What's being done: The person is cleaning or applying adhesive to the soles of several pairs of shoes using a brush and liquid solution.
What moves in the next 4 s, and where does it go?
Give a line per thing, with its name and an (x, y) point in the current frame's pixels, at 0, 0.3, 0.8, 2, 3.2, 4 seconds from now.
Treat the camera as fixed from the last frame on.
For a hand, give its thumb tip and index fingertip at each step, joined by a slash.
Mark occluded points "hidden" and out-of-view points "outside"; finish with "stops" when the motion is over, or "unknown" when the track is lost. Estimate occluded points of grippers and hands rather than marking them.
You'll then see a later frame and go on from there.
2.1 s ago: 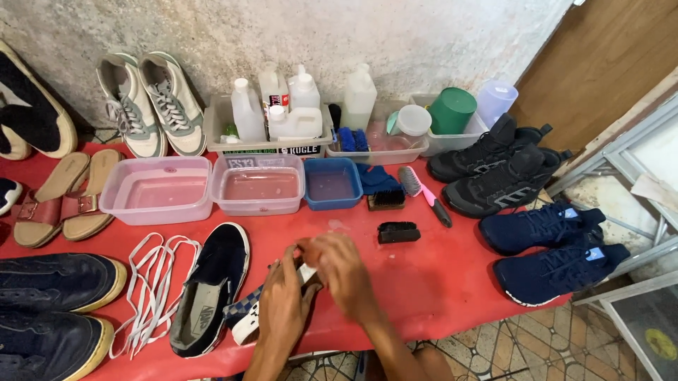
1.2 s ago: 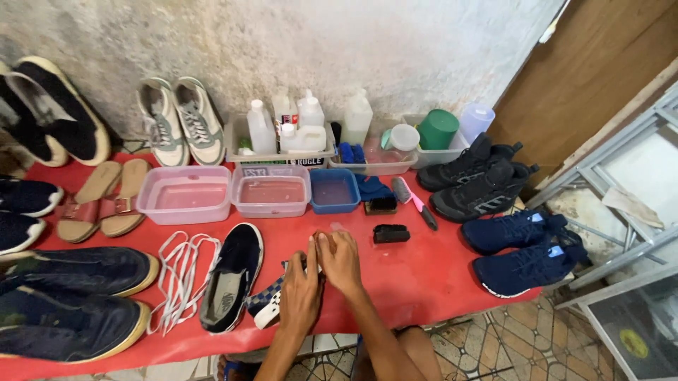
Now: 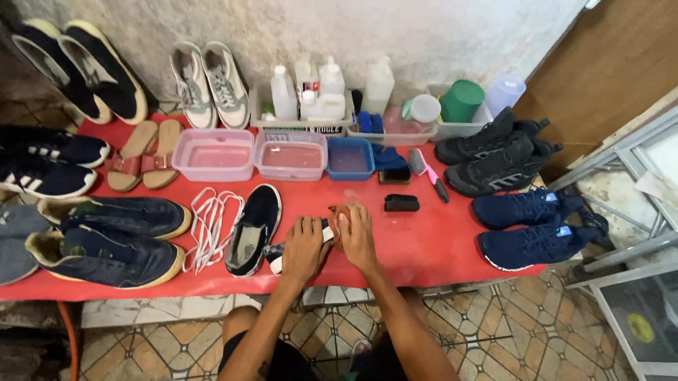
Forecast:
navy slip-on shoe with checkered side: (300, 244) (299, 242) (304, 241) (304, 248) (331, 254) (327, 237)
orange cloth: (339, 213) (338, 216) (343, 219) (338, 210) (399, 270) (370, 239)
left hand: (330, 242)/(317, 221) (328, 241)/(315, 220) (327, 242)/(313, 222) (315, 236)/(313, 226) (327, 276)/(307, 244) (326, 256)/(311, 225)
right hand: (342, 213)/(340, 208) (340, 213)/(340, 209) (349, 206)/(351, 200) (332, 220)/(335, 205) (406, 260)/(404, 254) (380, 233)/(377, 222)

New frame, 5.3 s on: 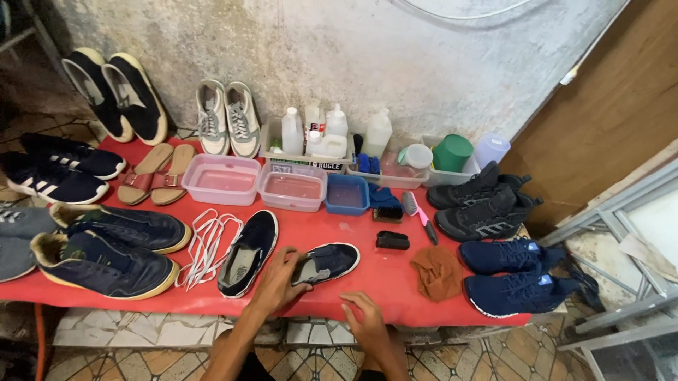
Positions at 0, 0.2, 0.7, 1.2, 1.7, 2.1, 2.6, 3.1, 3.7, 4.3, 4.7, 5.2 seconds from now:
navy slip-on shoe with checkered side: (318, 266) (318, 271) (324, 297) (321, 290) (342, 289) (336, 288) (318, 304) (304, 311) (310, 295) (298, 266) (313, 288) (304, 276)
orange cloth: (436, 272) (436, 272) (436, 272) (436, 272) (436, 272) (436, 272) (436, 272) (423, 270) (314, 255) (311, 278) (329, 256) (320, 287)
left hand: (309, 289)/(304, 256) (295, 297)/(288, 287) (292, 299)/(292, 307) (299, 300)/(299, 303) (309, 324)/(295, 275) (298, 305)/(294, 286) (315, 322)/(304, 287) (279, 296)/(320, 296) (293, 281)/(314, 272) (297, 282)/(313, 273) (318, 295)/(312, 271) (310, 289)/(291, 268)
right hand: (344, 308)/(341, 299) (360, 323)/(357, 314) (326, 313)/(335, 287) (317, 319)/(325, 289) (382, 289)/(370, 276) (379, 291)/(362, 285) (336, 297)/(337, 290) (417, 271)/(424, 269) (319, 273)/(315, 248) (307, 303)/(306, 277) (335, 268)/(314, 276) (317, 297)/(322, 270)

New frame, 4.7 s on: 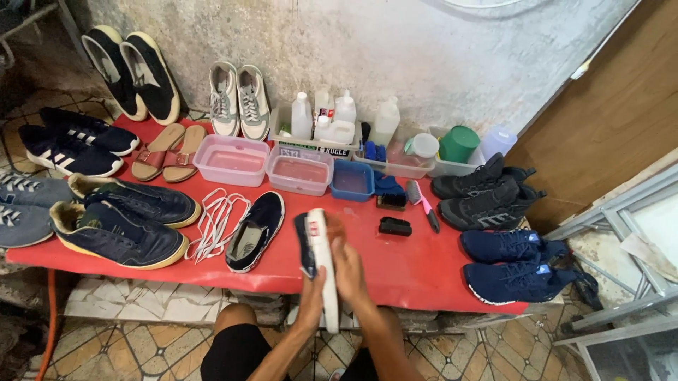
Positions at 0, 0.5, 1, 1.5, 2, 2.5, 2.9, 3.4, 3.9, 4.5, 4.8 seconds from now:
navy slip-on shoe with checkered side: (319, 265) (311, 252) (300, 255) (306, 271) (313, 286) (302, 274) (320, 291) (306, 245) (323, 259) (316, 265) (316, 263)
orange cloth: (336, 233) (327, 262) (318, 263) (361, 259) (346, 259) (330, 295) (365, 263) (444, 267) (453, 260) stops
left hand: (324, 270)/(318, 249) (317, 263)/(299, 244) (304, 266)/(292, 252) (289, 275)/(298, 250) (310, 290)/(293, 253) (299, 281)/(281, 248) (323, 305)/(314, 276) (312, 267)/(300, 244) (342, 268)/(331, 241) (334, 274)/(332, 256) (331, 274)/(327, 250)
right hand: (341, 244)/(320, 252) (323, 270)/(329, 247) (318, 271)/(322, 242) (386, 249)/(368, 256) (347, 257)/(327, 262) (337, 291)/(318, 285) (393, 252)/(383, 257) (448, 246)/(456, 232) (392, 181)/(394, 173) (401, 211)/(409, 211) (406, 241)/(412, 228)

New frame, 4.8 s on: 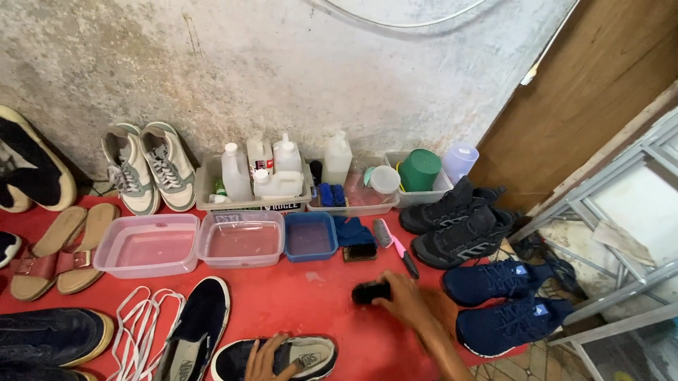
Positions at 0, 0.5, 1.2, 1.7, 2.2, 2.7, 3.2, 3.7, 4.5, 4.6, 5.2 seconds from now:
navy slip-on shoe with checkered side: (275, 360) (279, 361) (278, 358) (278, 374) (297, 376) (300, 368) (293, 354) (295, 331) (295, 334) (296, 332) (299, 317)
black shoe brush: (372, 292) (369, 251) (370, 272) stops
brown wooden shoe brush: (359, 252) (359, 252) (359, 252) (349, 242) (348, 340) (353, 374) (371, 379) outside (350, 332) (338, 305) (250, 229)
left hand: (298, 367)/(286, 337) (305, 363)/(288, 341) (306, 356)/(289, 337) outside/(306, 378) outside/(279, 372) outside/(266, 345) (260, 366)/(253, 334) (288, 336)/(277, 321) (307, 369)/(283, 324) outside/(293, 329) (297, 347)/(301, 317)
right hand: (377, 303)/(379, 285) (367, 251)/(371, 237) (352, 260)/(353, 237) (345, 251)/(353, 238) (333, 342)/(333, 332) (341, 366)/(340, 361) (361, 367)/(361, 364) outside (353, 337)/(359, 308) (340, 315)/(345, 290) (253, 241)/(243, 223)

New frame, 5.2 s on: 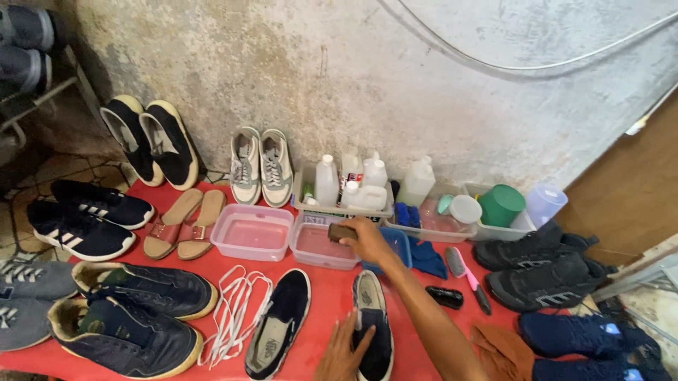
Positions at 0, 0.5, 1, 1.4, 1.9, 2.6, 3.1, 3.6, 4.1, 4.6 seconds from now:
brown wooden shoe brush: (342, 233) (337, 238) (340, 222) (343, 253) (384, 342) (375, 372) (386, 355) (372, 369) (392, 366) (381, 379)
left hand: (365, 354)/(374, 326) (361, 354)/(376, 328) (363, 358)/(375, 330) outside/(371, 332) outside/(358, 335) outside/(368, 330) outside/(367, 331) outside/(368, 330) outside/(372, 332) outside/(374, 334)
right hand: (344, 245)/(339, 226) (341, 247)/(330, 235) (337, 231)/(343, 211) (344, 260)/(350, 243) (380, 355)/(385, 329) outside/(368, 358) (384, 366)/(378, 347) (374, 376)/(364, 358) (373, 378)/(387, 357) outside/(375, 369)

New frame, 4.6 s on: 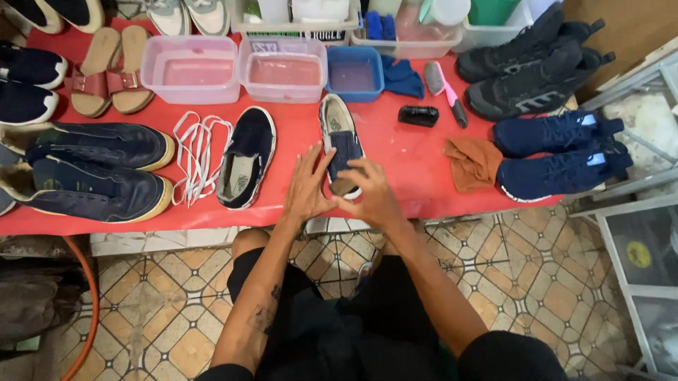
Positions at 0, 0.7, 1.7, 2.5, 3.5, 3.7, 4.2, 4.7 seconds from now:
brown wooden shoe brush: (344, 184) (363, 166) (358, 173) (358, 181) (339, 181) (353, 167) stops
right hand: (335, 200)/(338, 176) (349, 175)/(359, 158) (347, 188)/(350, 166) (347, 197)/(351, 176) (327, 197)/(331, 176) (339, 177)/(349, 161) stops

